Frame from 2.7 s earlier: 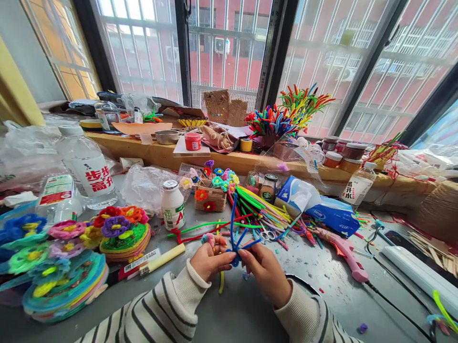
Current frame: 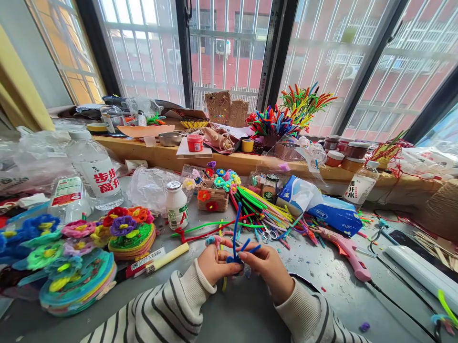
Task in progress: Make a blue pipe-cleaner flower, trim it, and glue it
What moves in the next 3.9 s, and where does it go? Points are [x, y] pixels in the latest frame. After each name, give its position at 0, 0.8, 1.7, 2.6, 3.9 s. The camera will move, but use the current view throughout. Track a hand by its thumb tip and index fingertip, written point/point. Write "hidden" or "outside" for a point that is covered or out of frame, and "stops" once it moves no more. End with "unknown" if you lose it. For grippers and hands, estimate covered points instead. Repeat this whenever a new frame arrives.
blue pipe-cleaner flower: [235, 258] [236, 253] [240, 274] [238, 258] [237, 253]
left hand: [243, 266]/[230, 248] [243, 257]/[232, 246] [245, 279]/[241, 282] [240, 250]/[237, 254] [239, 250]/[234, 253]
right hand: [241, 253]/[241, 254] [246, 246]/[251, 257] [244, 262]/[250, 270] [249, 247]/[251, 246] [245, 253]/[243, 251]

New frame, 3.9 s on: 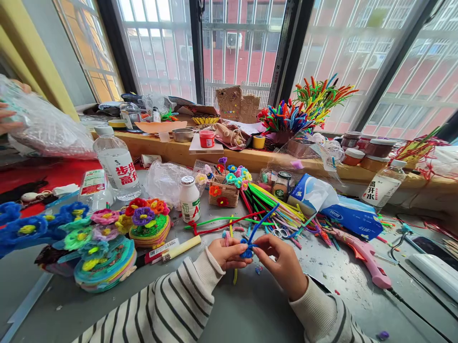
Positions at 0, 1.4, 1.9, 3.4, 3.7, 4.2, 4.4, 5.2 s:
blue pipe-cleaner flower: [248, 249] [250, 246] [250, 243] [262, 236] [262, 235] [253, 245] [250, 244] [248, 251]
left hand: [250, 246]/[244, 248] [251, 246]/[250, 242] [244, 239]/[248, 234] [214, 264]/[215, 271] [234, 248]/[232, 256] [254, 252]/[253, 243] [251, 246]/[250, 243] [251, 243]/[250, 248]
right hand: [256, 249]/[254, 247] [263, 247]/[256, 242] [261, 243]/[259, 239] [270, 236]/[268, 234] [270, 235]/[268, 234] [263, 246]/[260, 240] [261, 248]/[256, 239] [259, 252]/[252, 245]

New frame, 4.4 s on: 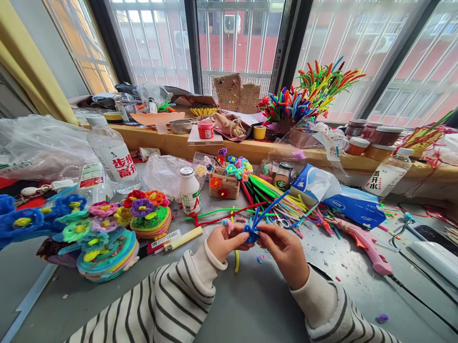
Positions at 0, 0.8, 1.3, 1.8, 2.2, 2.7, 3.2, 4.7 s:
blue pipe-cleaner flower: [251, 233] [249, 240] [249, 239] [249, 240] [249, 240] [253, 239] [250, 241] [230, 224]
left hand: [252, 236]/[250, 233] [252, 233]/[251, 238] [251, 230]/[250, 235] [253, 231]/[251, 237] [252, 231]/[251, 238] [254, 237]/[251, 239] [256, 242]/[247, 238] [248, 229]/[241, 226]
right hand: [263, 237]/[257, 229] [260, 241]/[253, 235] [259, 240]/[254, 235] [260, 240]/[255, 234] [260, 240]/[255, 234] [263, 231]/[260, 230] [262, 234]/[260, 229] [276, 220]/[280, 225]

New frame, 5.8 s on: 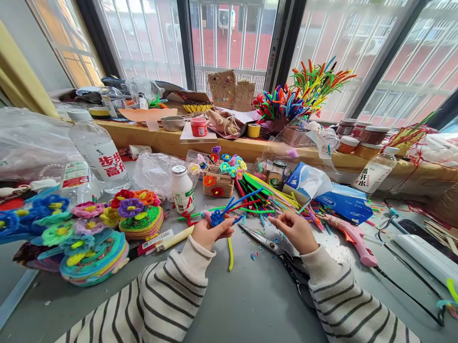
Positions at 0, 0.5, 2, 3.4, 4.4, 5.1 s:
small silver scissors: [264, 223] [255, 232] [255, 232] [254, 232] [260, 231] hidden
left hand: [236, 221]/[228, 218] [235, 221]/[227, 219] [236, 223]/[228, 219] [236, 221]/[228, 219] [233, 221]/[226, 219] [239, 228]/[235, 225]
right hand: [271, 219]/[278, 227] [252, 245]/[260, 240] [251, 247]/[259, 241] [251, 245]/[259, 241] [261, 230]/[267, 233] [260, 235]/[246, 219]

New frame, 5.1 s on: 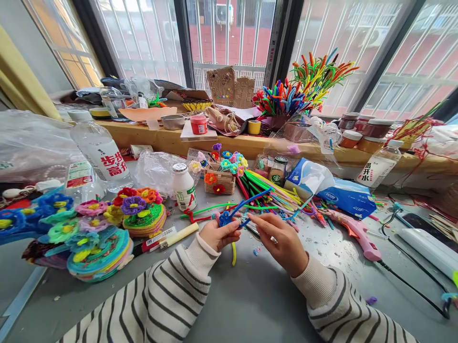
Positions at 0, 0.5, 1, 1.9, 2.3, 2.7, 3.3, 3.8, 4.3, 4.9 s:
blue pipe-cleaner flower: [225, 219] [230, 224] [242, 234] [246, 234] [245, 234] [244, 234] [246, 237] [243, 237] [247, 231] [244, 231]
left hand: [241, 224]/[237, 221] [246, 228]/[241, 227] [247, 230]/[245, 230] [247, 231]/[244, 228] [246, 227]/[241, 228] [246, 232]/[240, 228] [246, 234]/[234, 226] [245, 237]/[229, 224] [243, 233]/[239, 228] [245, 231]/[230, 221]
right hand: [261, 230]/[248, 214] [253, 228]/[251, 229] [259, 222]/[258, 225] [257, 228]/[254, 223] [256, 232]/[247, 229] [255, 233]/[245, 230] [255, 234]/[249, 233] [253, 237]/[250, 236] [252, 233]/[257, 238] [258, 230]/[253, 224]

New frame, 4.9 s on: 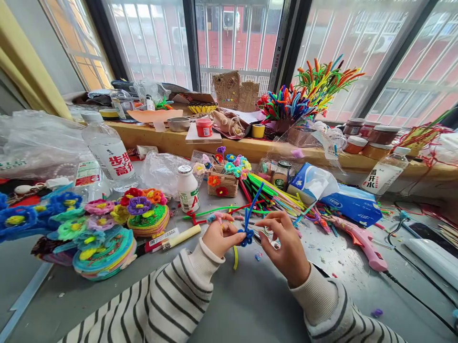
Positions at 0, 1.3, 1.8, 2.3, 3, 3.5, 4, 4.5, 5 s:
blue pipe-cleaner flower: [247, 235] [250, 235] [247, 240] [246, 244] [252, 242] [250, 240] [249, 242] [252, 250] [251, 241]
left hand: [248, 235]/[233, 224] [245, 235]/[240, 228] [248, 237]/[235, 225] [247, 241]/[238, 227] [246, 243]/[246, 242] [252, 238]/[237, 227] [254, 243]/[241, 229] [256, 251]/[241, 233] [255, 242]/[245, 232]
right hand: [260, 234]/[256, 228] [255, 235]/[254, 247] [256, 242]/[251, 235] [254, 245]/[251, 246] [256, 239]/[265, 251] [255, 234]/[259, 242] [255, 234]/[259, 241] [253, 239]/[259, 247] [256, 233]/[262, 240]

